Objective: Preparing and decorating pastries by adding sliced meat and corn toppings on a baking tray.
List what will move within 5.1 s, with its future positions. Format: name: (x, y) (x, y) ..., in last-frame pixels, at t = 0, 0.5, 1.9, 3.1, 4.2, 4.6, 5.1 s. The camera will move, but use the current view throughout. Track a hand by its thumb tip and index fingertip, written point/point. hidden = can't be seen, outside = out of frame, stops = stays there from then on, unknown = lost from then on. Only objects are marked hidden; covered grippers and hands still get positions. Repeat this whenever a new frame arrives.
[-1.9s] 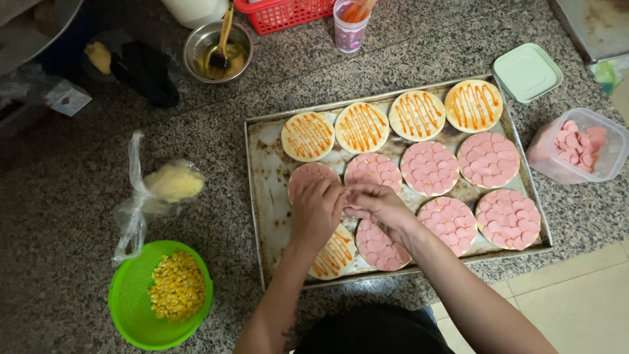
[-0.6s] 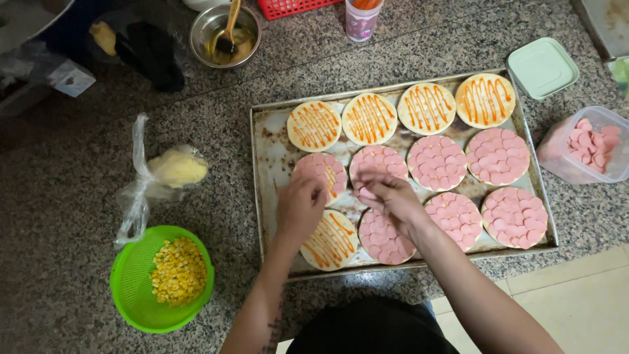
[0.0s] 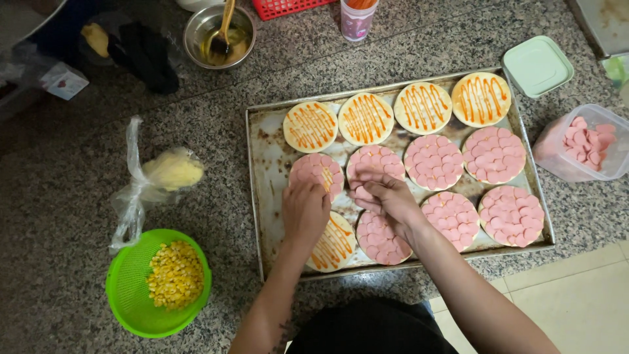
handful of pink sausage slices: (364, 191) (356, 197) (354, 185) (359, 184) (357, 182) (353, 187) (327, 213)
left hand: (329, 196)/(323, 199) (349, 195)/(346, 190) (344, 182)/(343, 178) (327, 179)/(320, 185) (327, 187)/(325, 189) (326, 186)/(319, 190) (323, 219)/(321, 216)
right hand: (362, 182)/(359, 175) (354, 184)/(348, 176) (352, 183)/(347, 178) (358, 180)/(355, 177) (359, 180)/(357, 179) (354, 186)/(353, 183) (330, 216)/(326, 210)

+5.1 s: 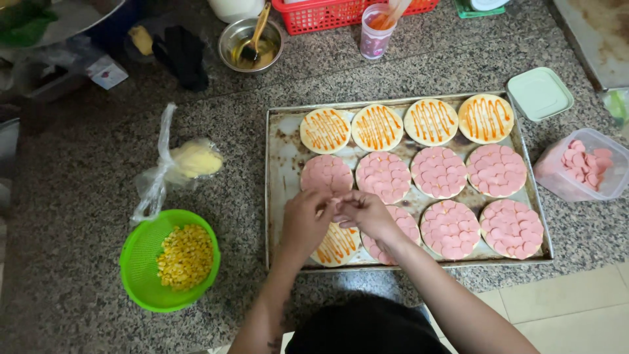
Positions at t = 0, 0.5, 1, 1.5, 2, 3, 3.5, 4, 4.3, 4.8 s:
handful of pink sausage slices: hidden hidden hidden hidden hidden hidden (592, 158) (622, 157) (558, 171) (434, 204)
pink sausage slice: (332, 202) (333, 204) (335, 206) (336, 208) (334, 211) (330, 215) stops
left hand: (334, 206)/(333, 203) (318, 213)/(315, 216) (328, 211)/(322, 215) (329, 204)/(322, 210) (412, 195)/(404, 200) (495, 204)/(486, 202) (501, 212)/(495, 207) (510, 211)/(501, 211) (562, 196)/(558, 182) (425, 191)/(424, 189)
right hand: (340, 207)/(337, 202) (362, 205)/(357, 202) (367, 205)/(363, 206) (385, 202)/(380, 203) (563, 193)/(560, 187) (572, 166)/(573, 161) (592, 160)/(581, 154) (625, 141)/(607, 141) (562, 153)/(554, 150) (434, 184)/(427, 193)

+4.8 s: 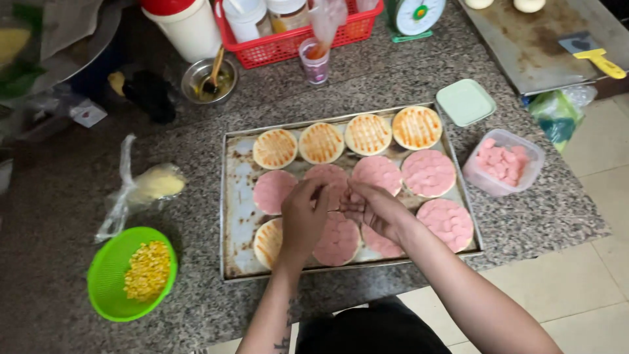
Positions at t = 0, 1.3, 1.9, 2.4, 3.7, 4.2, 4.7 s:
handful of pink sausage slices: (354, 201) (307, 222) (308, 227) (302, 231) (300, 231) (298, 236) (282, 235)
left hand: (328, 187)/(329, 185) (252, 225)/(251, 228) (271, 229)/(267, 235) (270, 226)/(263, 232) (272, 236)/(268, 242) (285, 237)/(282, 229) (272, 235)/(271, 235)
right hand: (352, 183)/(347, 191) (301, 218)/(300, 211) (302, 220)/(302, 215) (299, 222)/(298, 220) (302, 221)/(302, 218) (297, 223)/(301, 218) (283, 226)/(282, 228)

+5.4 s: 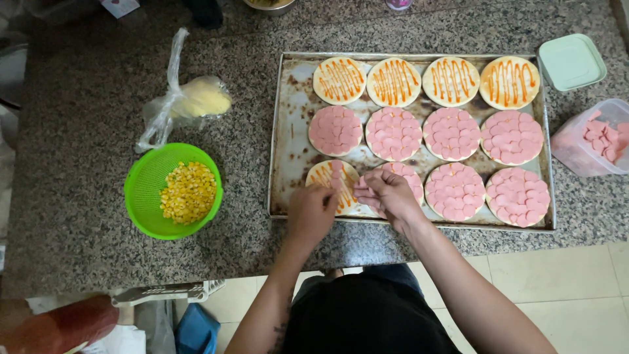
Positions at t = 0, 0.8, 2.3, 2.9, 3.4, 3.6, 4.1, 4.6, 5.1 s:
handful of pink sausage slices: (367, 185) (367, 190) (369, 192) (363, 194) (337, 186) (350, 174) (361, 162) (358, 159) (343, 163)
left hand: (336, 197)/(335, 197) (331, 191)/(323, 205) (337, 208)/(335, 212) (330, 203)/(324, 216) (331, 172)/(324, 173) (308, 153)/(304, 163) (323, 157)/(317, 159) (323, 159)/(314, 162) (324, 153)/(318, 159)
right hand: (366, 176)/(364, 178) (370, 178)/(367, 178) (365, 180)/(364, 178) (359, 183)/(357, 182) (335, 176)/(333, 172) (353, 161)/(344, 157) (365, 157)/(362, 149) (358, 155)/(356, 155) (348, 157)/(342, 156)

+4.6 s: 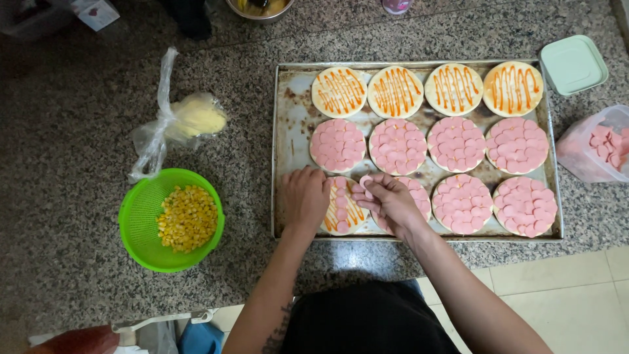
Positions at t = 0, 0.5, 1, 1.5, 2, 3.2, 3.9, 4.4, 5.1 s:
handful of pink sausage slices: (367, 185) (352, 190) (357, 195) (356, 191) (351, 192) (340, 197) (336, 201) (339, 189) (350, 189)
left hand: (329, 183)/(320, 187) (332, 182)/(325, 187) (303, 183)/(304, 188) (315, 186)/(309, 187) (317, 186)/(309, 192) (330, 190)/(328, 197) (327, 192)/(326, 195) (318, 189)/(316, 191) (309, 192)/(306, 200)
right hand: (367, 181)/(364, 180) (357, 184)/(350, 181) (353, 191)/(345, 179) (356, 191)/(353, 179) (350, 189)/(348, 184) (342, 189)/(342, 190) (338, 196)/(330, 186) (344, 183)/(340, 179) (352, 185)/(351, 178)

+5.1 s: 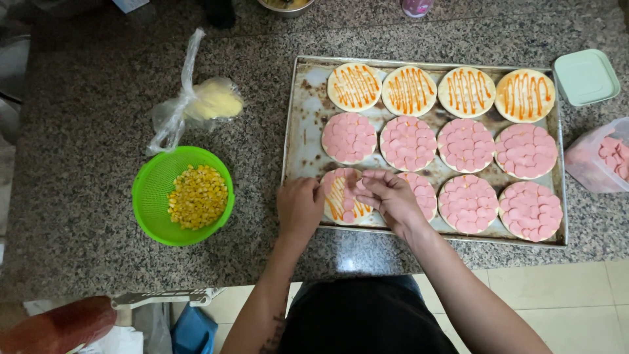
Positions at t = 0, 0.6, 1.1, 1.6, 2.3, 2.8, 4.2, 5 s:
handful of pink sausage slices: (362, 185) (349, 189) (345, 195) hidden hidden hidden hidden hidden
handful of pink sausage slices: hidden hidden hidden hidden hidden hidden (586, 152) outside
left hand: (321, 185)/(318, 193) (333, 183)/(329, 189) (340, 197)/(338, 191) (304, 183)/(304, 191) (320, 195)/(314, 201) (315, 188)/(312, 199) (501, 190)/(492, 184) (507, 193)/(501, 187)
right hand: (364, 181)/(363, 174) (355, 186)/(353, 176) (347, 191)/(346, 181) (360, 179)/(356, 176) (363, 176)/(356, 177) (373, 176)/(366, 176) (586, 154)/(604, 140) outside

